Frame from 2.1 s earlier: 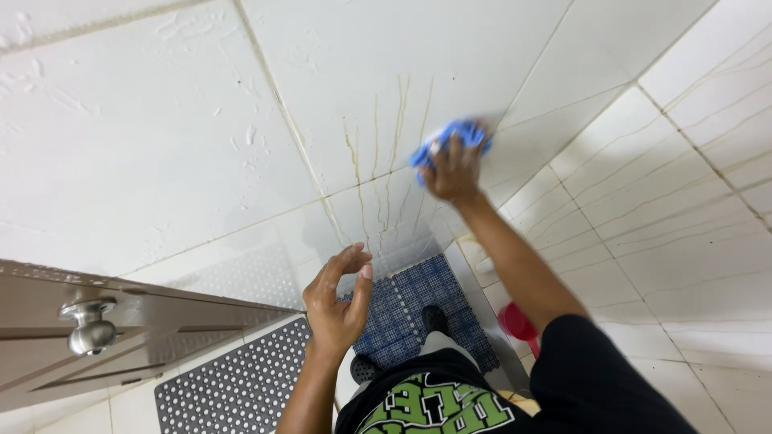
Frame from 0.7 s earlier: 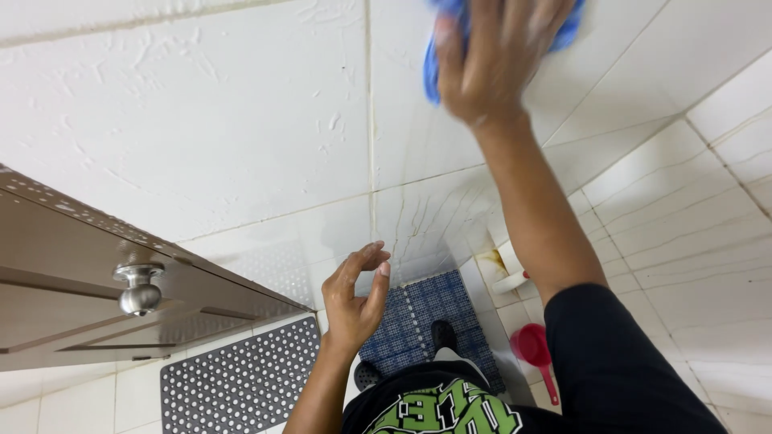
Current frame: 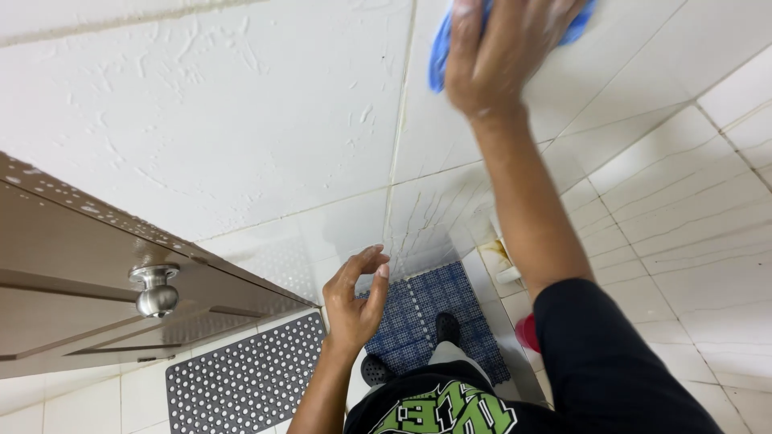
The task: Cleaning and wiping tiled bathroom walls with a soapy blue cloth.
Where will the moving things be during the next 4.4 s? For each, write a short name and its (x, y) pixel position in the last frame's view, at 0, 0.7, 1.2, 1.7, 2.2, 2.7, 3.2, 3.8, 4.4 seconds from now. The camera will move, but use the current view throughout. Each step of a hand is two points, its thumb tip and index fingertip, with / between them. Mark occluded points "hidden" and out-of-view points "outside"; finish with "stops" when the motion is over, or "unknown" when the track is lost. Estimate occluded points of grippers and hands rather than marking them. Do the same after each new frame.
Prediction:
blue striped cloth: (504, 24) (364, 226) (373, 144) (386, 150) (395, 191) (404, 92) (349, 155) (329, 134) (287, 88)
left hand: (382, 267)/(378, 247) (390, 243)/(357, 212) (398, 119)/(333, 132) (417, 141)/(376, 107) (401, 200)/(382, 182) (330, 240)/(280, 217) (301, 253)/(260, 228) (295, 259)/(245, 233) (288, 270)/(243, 242)
right hand: (457, 23)/outside (389, 205)/(364, 188) (505, 194)/(492, 162) (456, 212)/(458, 184) (374, 228)/(370, 184) (400, 103)/(428, 42) (331, 164)/(351, 111) (310, 151)/(302, 105) (260, 106)/(231, 53)

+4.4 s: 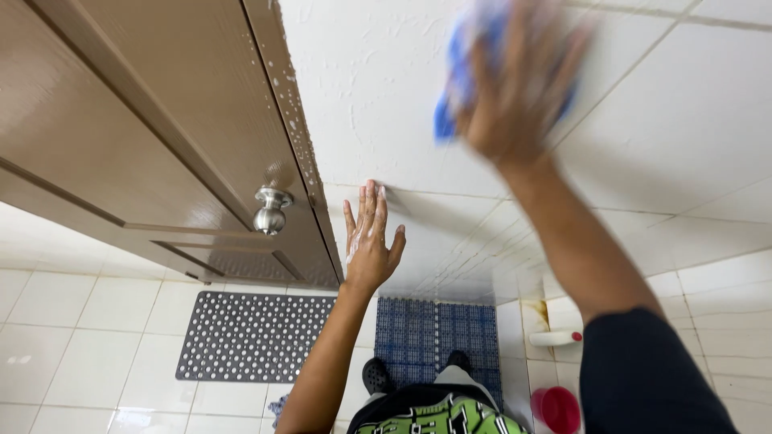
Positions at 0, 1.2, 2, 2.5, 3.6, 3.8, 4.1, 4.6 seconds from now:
blue striped cloth: (495, 70) (336, 45) (359, 180) (338, 101) (286, 55) (367, 166) (438, 130) (467, 167)
left hand: (400, 226)/(379, 188) (399, 39)/outside (387, 184)/(348, 171) (393, 119)/(335, 84) (351, 72)/(271, 19) (413, 176)/(371, 145) (480, 145)/(452, 109) (478, 186)/(473, 161)
right hand: (459, 79)/(472, 29) (417, 266)/(414, 243) (401, 278)/(396, 262) (404, 279)/(399, 264) (396, 289)/(391, 274) (391, 285)/(386, 270) (413, 278)/(410, 268) (462, 237)/(479, 210)

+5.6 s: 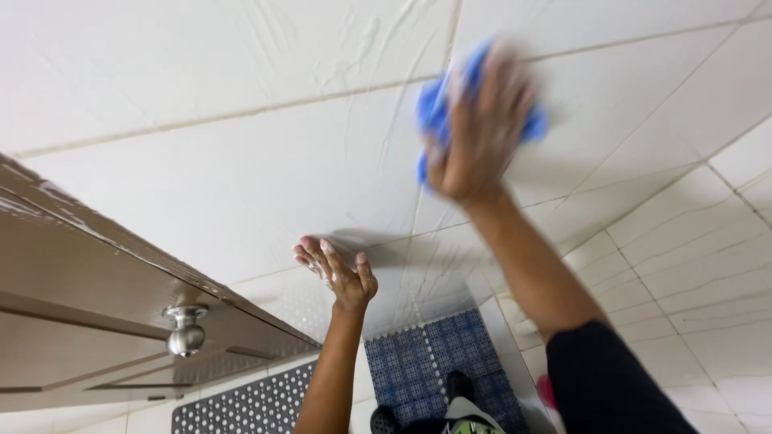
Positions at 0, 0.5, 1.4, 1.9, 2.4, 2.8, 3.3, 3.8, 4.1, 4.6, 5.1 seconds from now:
blue striped cloth: (473, 111) (484, 187) (707, 44) outside outside (740, 115) (654, 164) outside (676, 147) (367, 238) (407, 225)
left hand: (357, 251)/(322, 239) (412, 250)/(371, 232) (514, 224)/(474, 203) (508, 225)/(471, 206) (586, 218)/(571, 186) (587, 216)/(571, 183) (579, 221)/(561, 186) (575, 235)/(563, 197) (507, 255)/(494, 227) (402, 307)/(385, 279) (426, 278)/(409, 256)
right hand: (433, 137)/(456, 84) (457, 207)/(456, 187) (642, 89)/(709, 25) outside outside (713, 115)/outside (623, 170)/(658, 139) (766, 88)/outside (669, 151)/(719, 130) (342, 250)/(344, 235) (381, 240)/(375, 226)

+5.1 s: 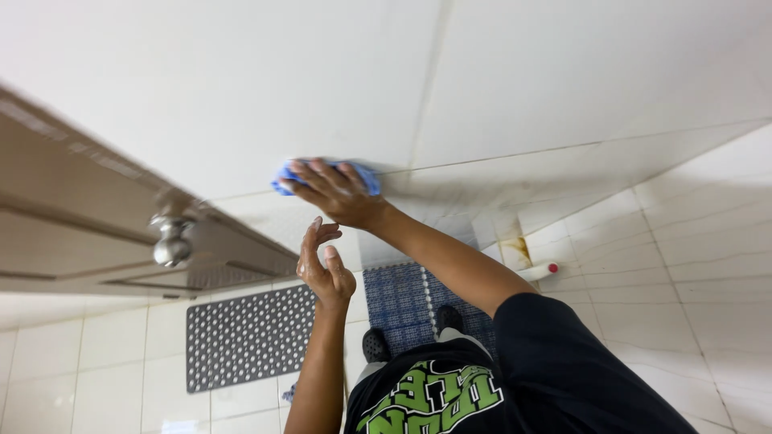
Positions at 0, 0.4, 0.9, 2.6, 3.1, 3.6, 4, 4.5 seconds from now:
blue striped cloth: (326, 180) (513, 141) outside (215, 208) (238, 170) (346, 132) (445, 98) (496, 133)
left hand: (330, 244)/(317, 218) (502, 205)/(492, 162) (565, 191)/(562, 150) (226, 285)/(210, 264) (249, 275)/(243, 258) (315, 244)/(313, 227) (357, 217)/(355, 202) (482, 163)/(478, 149)
right hand: (298, 194)/(282, 180) (480, 162)/(509, 126) outside (196, 223)/(148, 224) (222, 180)/(182, 170) unknown

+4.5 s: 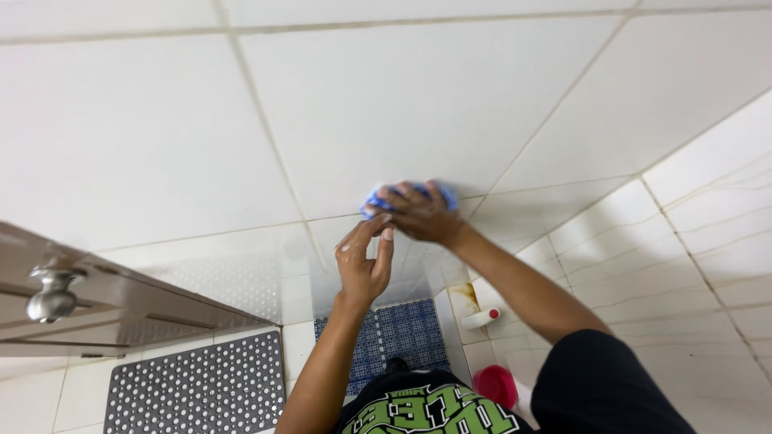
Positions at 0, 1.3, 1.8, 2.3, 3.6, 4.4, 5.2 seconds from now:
blue striped cloth: (409, 200) (598, 148) (645, 135) (430, 200) (267, 340) (293, 356) (231, 357)
left hand: (388, 227)/(385, 215) (457, 190)/(456, 190) (453, 214)/(452, 211) (380, 267)/(381, 263) (238, 330)/(251, 320) (282, 355)/(280, 345) (225, 352)/(255, 326)
right hand: (380, 215)/(368, 197) (588, 148)/(633, 120) (649, 132)/(699, 117) (424, 203)/(443, 182) (267, 324)/(267, 307) (297, 335)/(292, 326) (214, 351)/(198, 322)

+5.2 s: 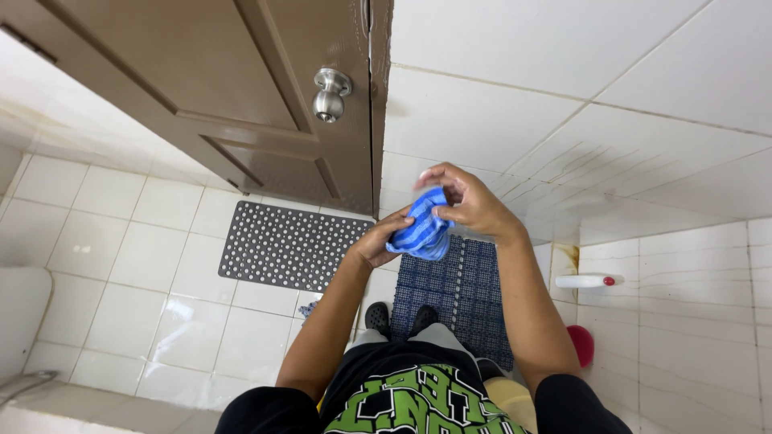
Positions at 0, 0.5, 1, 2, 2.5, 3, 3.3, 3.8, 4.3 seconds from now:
blue striped cloth: (422, 225) (398, 165) (465, 45) (431, 129) (499, 113) (529, 105) (575, 76) (607, 62) (699, 43)
left hand: (412, 218)/(428, 205) (396, 176)/(369, 153) (507, 66)/(461, 29) (434, 115)/(414, 127) (525, 109)/(489, 101) (507, 83)/(525, 87) (558, 45)/(568, 63) (607, 48)/(583, 84) (534, 58)/(532, 79)
right hand: (428, 214)/(420, 182) (467, 183)/(469, 164) (509, 244)/(505, 230) (517, 240)/(512, 232) (524, 240)/(520, 232) (564, 183)/(563, 172) (571, 112)/(577, 77) (620, 66)/(638, 62) (661, 39)/(679, 47)

